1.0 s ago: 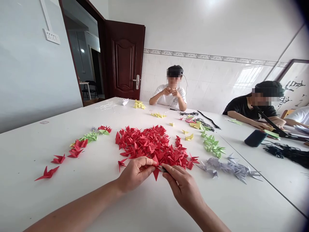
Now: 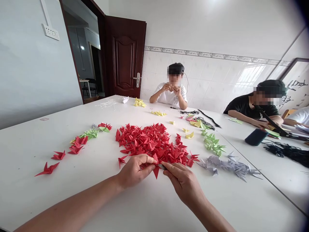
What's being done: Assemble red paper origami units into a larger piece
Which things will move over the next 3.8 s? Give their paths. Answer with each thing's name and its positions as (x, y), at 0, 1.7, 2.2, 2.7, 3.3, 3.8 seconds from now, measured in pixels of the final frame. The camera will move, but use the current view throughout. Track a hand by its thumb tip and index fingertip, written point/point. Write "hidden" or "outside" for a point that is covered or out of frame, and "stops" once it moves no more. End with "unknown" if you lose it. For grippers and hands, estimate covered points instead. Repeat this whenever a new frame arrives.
black thread snips: (163, 168) (191, 161) (185, 162) (170, 173) (169, 173) (168, 171)
red paper crane: (156, 167) (167, 179) stops
green paper crane: hidden hidden (132, 134) (155, 162) (158, 169) (157, 167)
left hand: (154, 166)/(158, 164) (98, 136)/(98, 132) (131, 138)/(132, 137) (149, 164)/(154, 160) (155, 172)/(161, 159) (154, 168)/(159, 158)
right hand: (166, 170)/(160, 165) (183, 160)/(183, 158) (178, 159)/(177, 155) (166, 174)/(160, 165) (165, 174)/(160, 175) (167, 172)/(160, 167)

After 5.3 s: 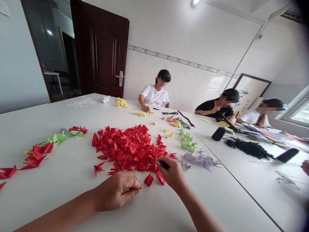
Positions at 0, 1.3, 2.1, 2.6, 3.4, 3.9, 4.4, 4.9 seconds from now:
black thread snips: (163, 164) (159, 173) (153, 171) (147, 175) (146, 175) (159, 171) (157, 170) (187, 148)
green paper crane: hidden hidden (131, 162) (136, 171) (136, 172) (133, 171) (142, 163) (181, 143)
right hand: (158, 163)/(155, 163) (152, 174)/(151, 177) (147, 173)/(143, 164) (144, 177)/(143, 183) (144, 176)/(144, 185) (150, 170)/(148, 159) (149, 172)/(146, 168) (182, 147)/(179, 147)

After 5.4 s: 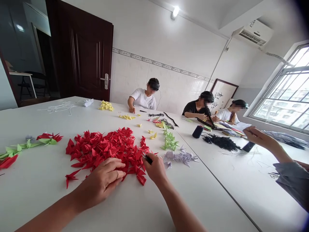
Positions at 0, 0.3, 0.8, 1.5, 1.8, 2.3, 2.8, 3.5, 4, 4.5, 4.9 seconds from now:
black thread snips: (148, 159) (148, 157) (148, 157) (163, 154) (165, 151) (167, 151) (139, 167) (142, 164) (147, 165) (149, 159) (148, 162)
green paper crane: (48, 141) (48, 141) (48, 141) (48, 141) (48, 141) (48, 141) (48, 141) (48, 141) (48, 141) (48, 141) (54, 141)
left hand: (119, 178)/(126, 178) (128, 206)/(132, 210) (125, 210)/(132, 209) (127, 210)/(133, 208) (127, 210)/(133, 209) (129, 209)/(134, 208) (130, 206)/(132, 206) (128, 202)/(129, 204) (70, 156)/(77, 155) (44, 149)/(43, 151) (53, 147)/(49, 147)
right hand: (144, 159)/(144, 164) (144, 158)/(143, 158) (144, 158)/(143, 155) (158, 149)/(164, 140) (162, 147)/(169, 138) (163, 147)/(172, 137) (139, 168)/(132, 160) (137, 166)/(132, 162) (140, 165)/(138, 162) (144, 160)/(140, 159) (142, 161)/(138, 159)

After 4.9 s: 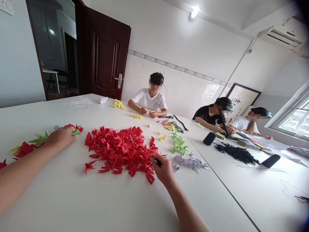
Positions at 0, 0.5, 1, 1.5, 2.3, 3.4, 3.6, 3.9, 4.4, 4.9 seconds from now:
black thread snips: (157, 162) (157, 162) (150, 167) (150, 170) (144, 170) (145, 171) (145, 169) (147, 170) (148, 169) (187, 153)
green paper crane: (76, 132) (97, 131) (137, 165) (137, 164) (133, 165) (135, 165) (134, 165) (134, 166) (137, 166) (180, 150)
left hand: (74, 137)/(71, 137) (97, 135)/(95, 136) (137, 169)/(135, 171) (134, 166)/(135, 168) (130, 166)/(134, 162) (132, 166)/(135, 164) (132, 165)/(134, 165) (133, 167)/(134, 170) (133, 168)/(135, 167) (131, 173)/(134, 177)
right hand: (152, 160)/(148, 158) (152, 160)/(148, 159) (146, 166)/(142, 158) (141, 167)/(139, 162) (138, 171)/(135, 167) (140, 168)/(137, 171) (138, 171)/(137, 163) (141, 172)/(137, 160) (145, 168)/(140, 166) (182, 149)/(182, 149)

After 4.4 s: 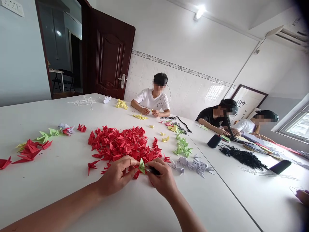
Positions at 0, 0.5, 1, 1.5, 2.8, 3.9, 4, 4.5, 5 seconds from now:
black thread snips: (153, 170) (192, 155) (177, 158) (175, 158) (171, 159) (170, 159) (170, 159) (161, 163) (148, 170)
green paper crane: (141, 166) (185, 152) hidden hidden hidden hidden hidden hidden hidden
red paper crane: hidden hidden hidden hidden hidden (81, 129) (82, 130) (127, 149) (137, 163)
left hand: (137, 168)/(140, 167) (136, 174)/(138, 178) (134, 176)/(139, 179) (83, 136)/(88, 130) (75, 140)/(74, 134) (75, 131)/(78, 130) (76, 129)/(78, 129) (127, 148)/(129, 143) (130, 163)/(139, 154)
right hand: (149, 169)/(144, 166) (187, 151)/(187, 151) (171, 154)/(171, 154) (169, 157)/(170, 156) (166, 157)/(165, 158) (166, 157)/(164, 157) (166, 157)/(164, 157) (154, 162)/(154, 157) (145, 170)/(141, 162)

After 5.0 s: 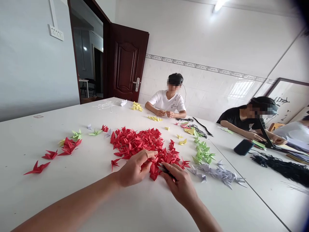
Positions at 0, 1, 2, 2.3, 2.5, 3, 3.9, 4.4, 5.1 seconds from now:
black thread snips: (167, 172) (174, 173) (170, 177) (169, 177) (170, 176) (173, 173) (185, 166) (185, 165) (165, 185)
green paper crane: (95, 133) (95, 133) (95, 133) (95, 133) (95, 133) (95, 133) (97, 132) (98, 132) (147, 144)
left hand: (149, 163)/(158, 156) (157, 175)/(162, 162) (159, 174)/(159, 160) (159, 174)/(160, 162) (158, 172)/(161, 164) (155, 171)/(160, 160) (103, 138)/(101, 131) (98, 138)/(98, 133) (149, 149)/(149, 146)
right hand: (163, 172)/(159, 163) (163, 169)/(163, 174) (160, 173)/(160, 174) (160, 175)/(158, 173) (161, 173)/(160, 175) (164, 169)/(164, 170) (178, 161)/(178, 162) (178, 161)/(178, 161) (157, 179)/(152, 166)

